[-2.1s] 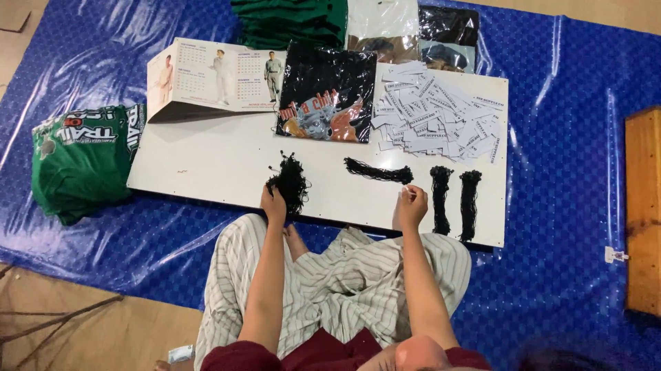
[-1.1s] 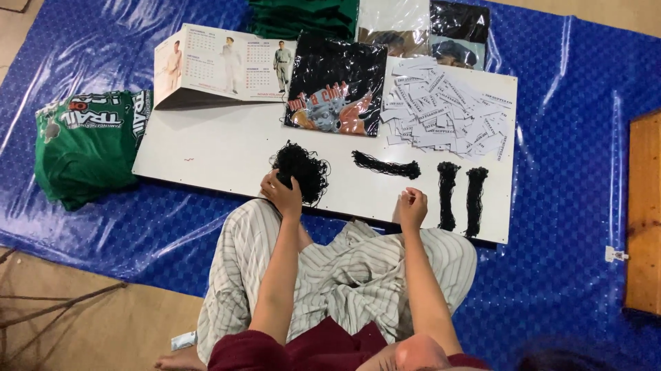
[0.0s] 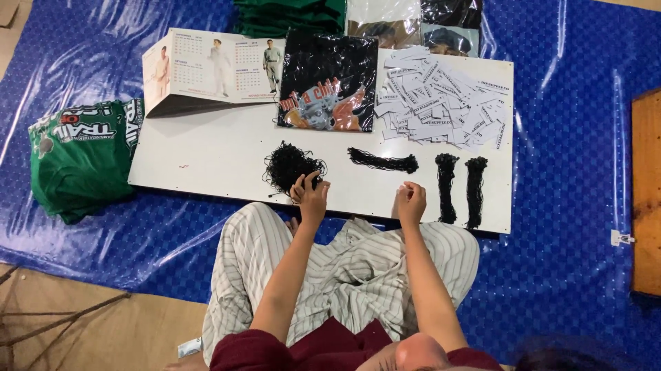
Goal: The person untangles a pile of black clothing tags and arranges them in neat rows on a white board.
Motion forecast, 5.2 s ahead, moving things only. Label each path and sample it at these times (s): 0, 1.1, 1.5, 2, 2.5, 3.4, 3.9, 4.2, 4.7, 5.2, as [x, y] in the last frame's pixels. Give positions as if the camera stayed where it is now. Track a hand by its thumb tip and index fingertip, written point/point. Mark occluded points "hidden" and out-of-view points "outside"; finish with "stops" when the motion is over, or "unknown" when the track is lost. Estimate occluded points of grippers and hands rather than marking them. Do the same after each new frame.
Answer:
black tag string: hidden [358, 196] [375, 170] [380, 163] hidden hidden hidden hidden hidden hidden
black tag string: hidden hidden hidden hidden hidden [347, 202] [344, 201] [348, 189] [345, 195] [378, 208]
left hand: [330, 185]/[329, 187] [336, 190]/[337, 186] [343, 166]/[339, 164] [348, 160]/[344, 157] [342, 167]/[338, 162] [348, 206]/[345, 200] [339, 203]/[340, 195] [320, 184]/[320, 177] [315, 190]/[313, 187] [316, 190]/[313, 191]
right hand: [401, 187]/[404, 184] [383, 197]/[386, 195] [409, 173]/[413, 172] [414, 164]/[417, 162] [416, 170]/[419, 167] [350, 203]/[347, 201] [351, 203]/[349, 203] [381, 189]/[379, 189] [379, 196]/[377, 197] [378, 202]/[377, 202]

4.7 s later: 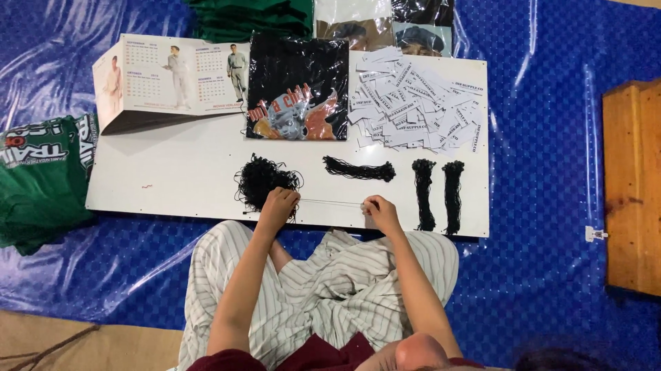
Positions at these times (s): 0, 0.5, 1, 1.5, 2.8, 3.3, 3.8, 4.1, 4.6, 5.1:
black tag string: [330, 203] [365, 215] [345, 218] [350, 196] hidden hidden hidden hidden hidden hidden
left hand: [299, 200]/[298, 197] [301, 200]/[297, 202] [339, 225]/[340, 223] [316, 198]/[316, 198] [308, 181]/[302, 174] [256, 181]/[251, 175] [264, 199]/[260, 197] [282, 203]/[278, 202] [281, 195]/[274, 190] [280, 194]/[274, 194]
right hand: [365, 202]/[363, 203] [365, 209]/[364, 208] [349, 215]/[349, 215] [385, 190]/[384, 190] [392, 184]/[397, 185] [380, 195]/[385, 193] [379, 196]/[382, 195] stops

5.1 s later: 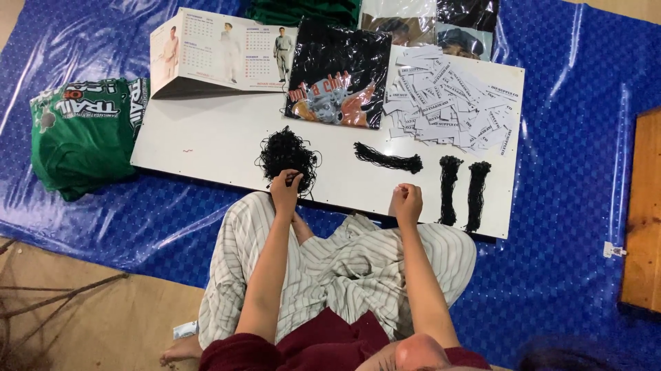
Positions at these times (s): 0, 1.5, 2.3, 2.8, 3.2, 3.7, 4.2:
black tag string: hidden [360, 202] [384, 164] [385, 164] hidden hidden hidden
left hand: [301, 174]/[295, 173] [350, 202]/[350, 200] [352, 160]/[351, 158] [354, 159]/[353, 156] [313, 159]/[310, 153] [268, 150]/[265, 146] [273, 149]/[271, 148]
right hand: [395, 189]/[399, 188] [371, 198]/[371, 198] [417, 171]/[417, 169] [418, 169]/[420, 168] [424, 176]/[424, 173] stops

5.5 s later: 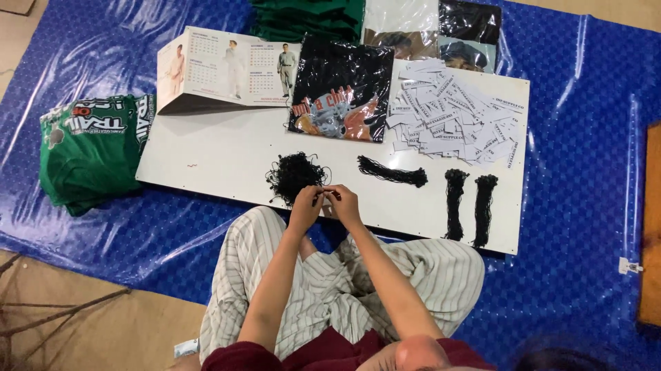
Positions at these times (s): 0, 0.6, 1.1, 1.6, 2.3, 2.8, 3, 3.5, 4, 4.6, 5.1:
black tag string: [323, 192] [333, 196] [341, 205] hidden hidden hidden hidden hidden hidden hidden hidden
black tag string: hidden hidden hidden hidden hidden hidden hidden hidden hidden [359, 210] [383, 187]
left hand: [322, 197]/[324, 193] [305, 185]/[307, 182] [303, 187]/[301, 180] [268, 180]/[264, 178] [272, 176]/[280, 169] [294, 182]/[287, 173] [295, 173]/[289, 166] [293, 171]/[290, 177] [306, 169]/[308, 167] [364, 218]/[364, 213] [348, 184]/[349, 181]
right hand: [326, 192]/[324, 188] [349, 199]/[347, 200] [365, 213]/[362, 216] [375, 211]/[373, 209] [377, 211]/[374, 208] [377, 210]/[373, 208] [377, 210]/[373, 208] [377, 211]/[373, 208] [379, 209]/[375, 206] [366, 215]/[367, 211] [413, 194]/[417, 185]

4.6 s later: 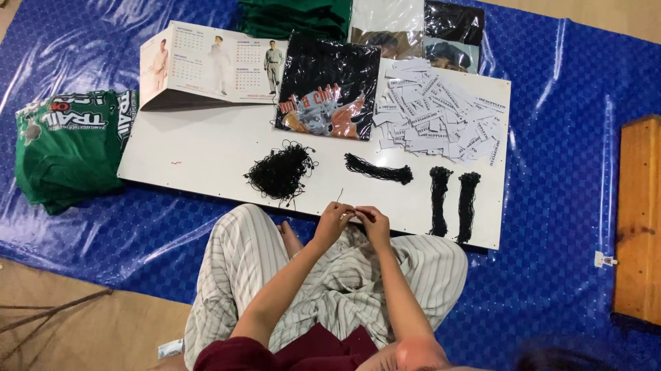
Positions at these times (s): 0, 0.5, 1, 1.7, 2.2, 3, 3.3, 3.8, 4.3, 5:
black tag string: [348, 207] [372, 184] [377, 175] hidden hidden hidden hidden hidden hidden hidden
left hand: [353, 215]/[353, 210] [337, 181]/[338, 178] [347, 169]/[348, 168] [302, 156]/[308, 152] [336, 174]/[339, 170] [330, 187]/[332, 185] [321, 186]/[321, 186] [304, 177]/[303, 177] [317, 180]/[317, 174] [355, 209]/[354, 205]
right hand: [355, 212]/[356, 208] [401, 191]/[405, 183] [408, 183]/[414, 175] [409, 184]/[414, 179] [385, 188]/[388, 180] [368, 190]/[364, 191] [368, 198]/[363, 202] [366, 198]/[364, 194] [359, 205]/[358, 198] [358, 207]/[358, 203]

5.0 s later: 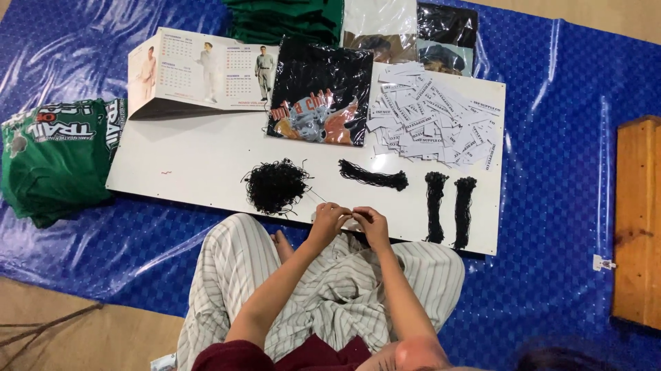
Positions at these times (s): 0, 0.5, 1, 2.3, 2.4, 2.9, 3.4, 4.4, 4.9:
black tag string: [333, 205] [360, 195] [372, 178] hidden hidden hidden hidden hidden hidden
black tag string: hidden hidden hidden hidden hidden [284, 212] [301, 208] [352, 207] [367, 206]
left hand: [351, 216]/[350, 212] [329, 190]/[329, 188] [340, 171]/[339, 168] [265, 180]/[249, 168] [268, 183]/[246, 171] [287, 224]/[281, 212] [304, 217]/[307, 211] [370, 216]/[357, 197] [362, 215]/[362, 212]
right hand: [354, 214]/[354, 210] [393, 198]/[394, 195] [405, 183]/[407, 181] [404, 194]/[405, 189] [404, 194]/[405, 188] [405, 195]/[406, 189] [405, 196]/[407, 189] [362, 205]/[356, 203] [372, 201]/[370, 201]

